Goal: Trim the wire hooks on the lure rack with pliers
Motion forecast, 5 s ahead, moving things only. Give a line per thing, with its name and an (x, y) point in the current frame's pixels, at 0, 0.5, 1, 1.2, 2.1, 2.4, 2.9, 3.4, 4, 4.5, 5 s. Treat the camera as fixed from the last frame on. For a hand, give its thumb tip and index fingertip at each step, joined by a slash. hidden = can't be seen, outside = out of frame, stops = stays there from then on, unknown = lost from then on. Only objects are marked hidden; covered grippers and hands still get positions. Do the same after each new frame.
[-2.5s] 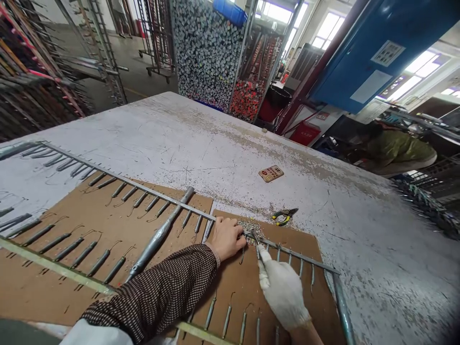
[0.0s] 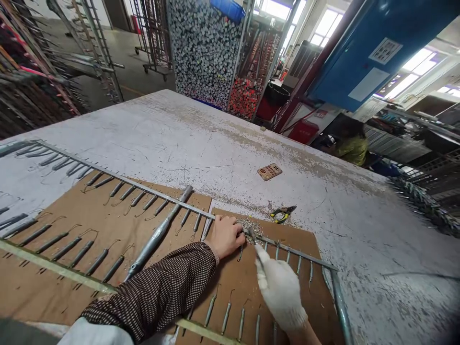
metal pliers: (257, 249) (272, 247) (260, 252) (273, 250) (271, 247) (272, 246) (260, 250) (256, 247) (262, 246) (272, 245) (257, 247)

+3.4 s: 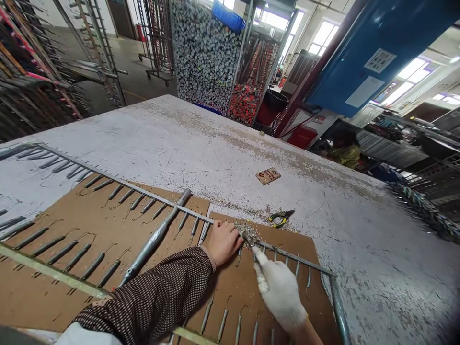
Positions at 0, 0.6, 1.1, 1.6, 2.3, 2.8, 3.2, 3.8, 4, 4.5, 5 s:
metal pliers: (254, 252) (260, 252) (270, 250) (255, 253) (288, 271) (301, 286) (299, 293) (296, 289) (290, 279) (270, 261) (285, 260)
left hand: (241, 238)/(235, 242) (241, 238)/(235, 242) (241, 238)/(235, 242) (241, 237)/(235, 241) (242, 238)/(238, 240) (228, 243)/(227, 247) (237, 247)/(240, 247) (246, 246)/(242, 242) (248, 241)/(243, 242) (249, 243)/(245, 245) (250, 244)/(246, 246)
right hand: (264, 266)/(259, 248) (268, 264)/(264, 247) (268, 265)/(265, 246) (266, 265)/(259, 248) (289, 283)/(287, 266) (301, 306)/(301, 286) (304, 312)/(301, 290) (299, 302)/(296, 282) (293, 294)/(290, 275) (279, 277)/(275, 258) (281, 280)/(280, 259)

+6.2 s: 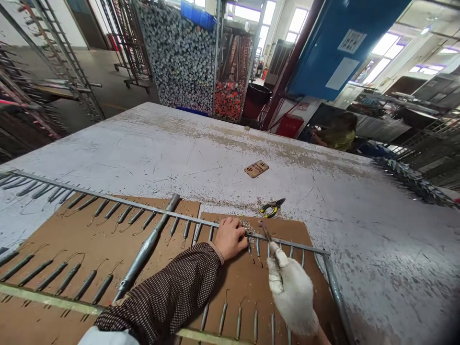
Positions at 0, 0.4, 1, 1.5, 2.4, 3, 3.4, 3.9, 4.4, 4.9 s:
metal pliers: (272, 245) (266, 252) (273, 246) (266, 250) (267, 253) (259, 248) (269, 248) (259, 249) (272, 246) (264, 251)

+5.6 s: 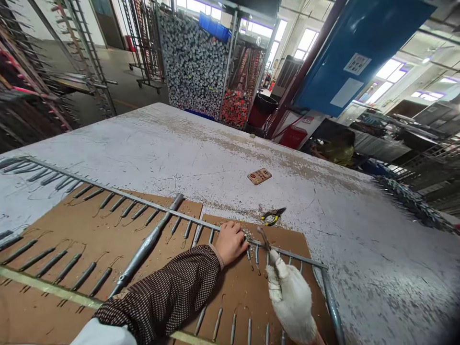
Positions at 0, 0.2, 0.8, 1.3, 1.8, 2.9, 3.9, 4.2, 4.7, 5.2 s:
metal pliers: (270, 250) (259, 255) (260, 256) (263, 253) (269, 252) (281, 253) (292, 275) (286, 279) (278, 289) (287, 271)
left hand: (247, 243)/(240, 243) (246, 243)/(241, 243) (247, 243)/(240, 243) (247, 243)/(240, 243) (246, 243)/(241, 243) (244, 243)/(240, 244) (233, 243)/(229, 246) (236, 238)/(241, 239) (247, 252)/(249, 248) (253, 248)/(250, 247)
right hand: (268, 269)/(265, 251) (268, 269)/(262, 252) (271, 269)/(264, 251) (271, 268)/(266, 250) (270, 267)/(268, 249) (282, 269)/(283, 251) (292, 292)/(292, 272) (289, 298)/(287, 277) (280, 303)/(278, 282) (289, 284)/(289, 266)

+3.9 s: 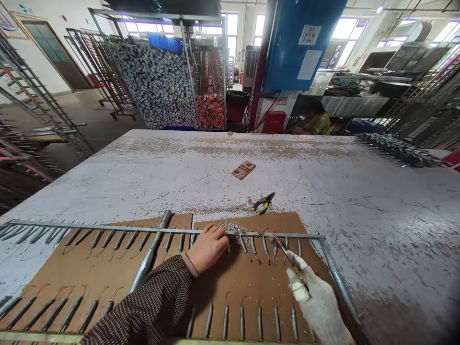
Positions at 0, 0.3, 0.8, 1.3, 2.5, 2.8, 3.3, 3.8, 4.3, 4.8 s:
metal pliers: (289, 256) (283, 262) (279, 273) (281, 254) (280, 241) (279, 242) (271, 251) (272, 247) (277, 241) (265, 248)
left hand: (227, 243)/(224, 248) (230, 238)/(235, 237) (246, 247)/(246, 243) (250, 241)/(247, 242) stops
right hand: (291, 272)/(289, 253) (289, 278)/(284, 259) (283, 286)/(279, 266) (285, 266)/(283, 249) (279, 262)/(276, 244) (279, 262)/(275, 244) (277, 260)/(273, 243) (276, 259)/(272, 243) (277, 258)/(273, 240) (275, 261)/(268, 244)

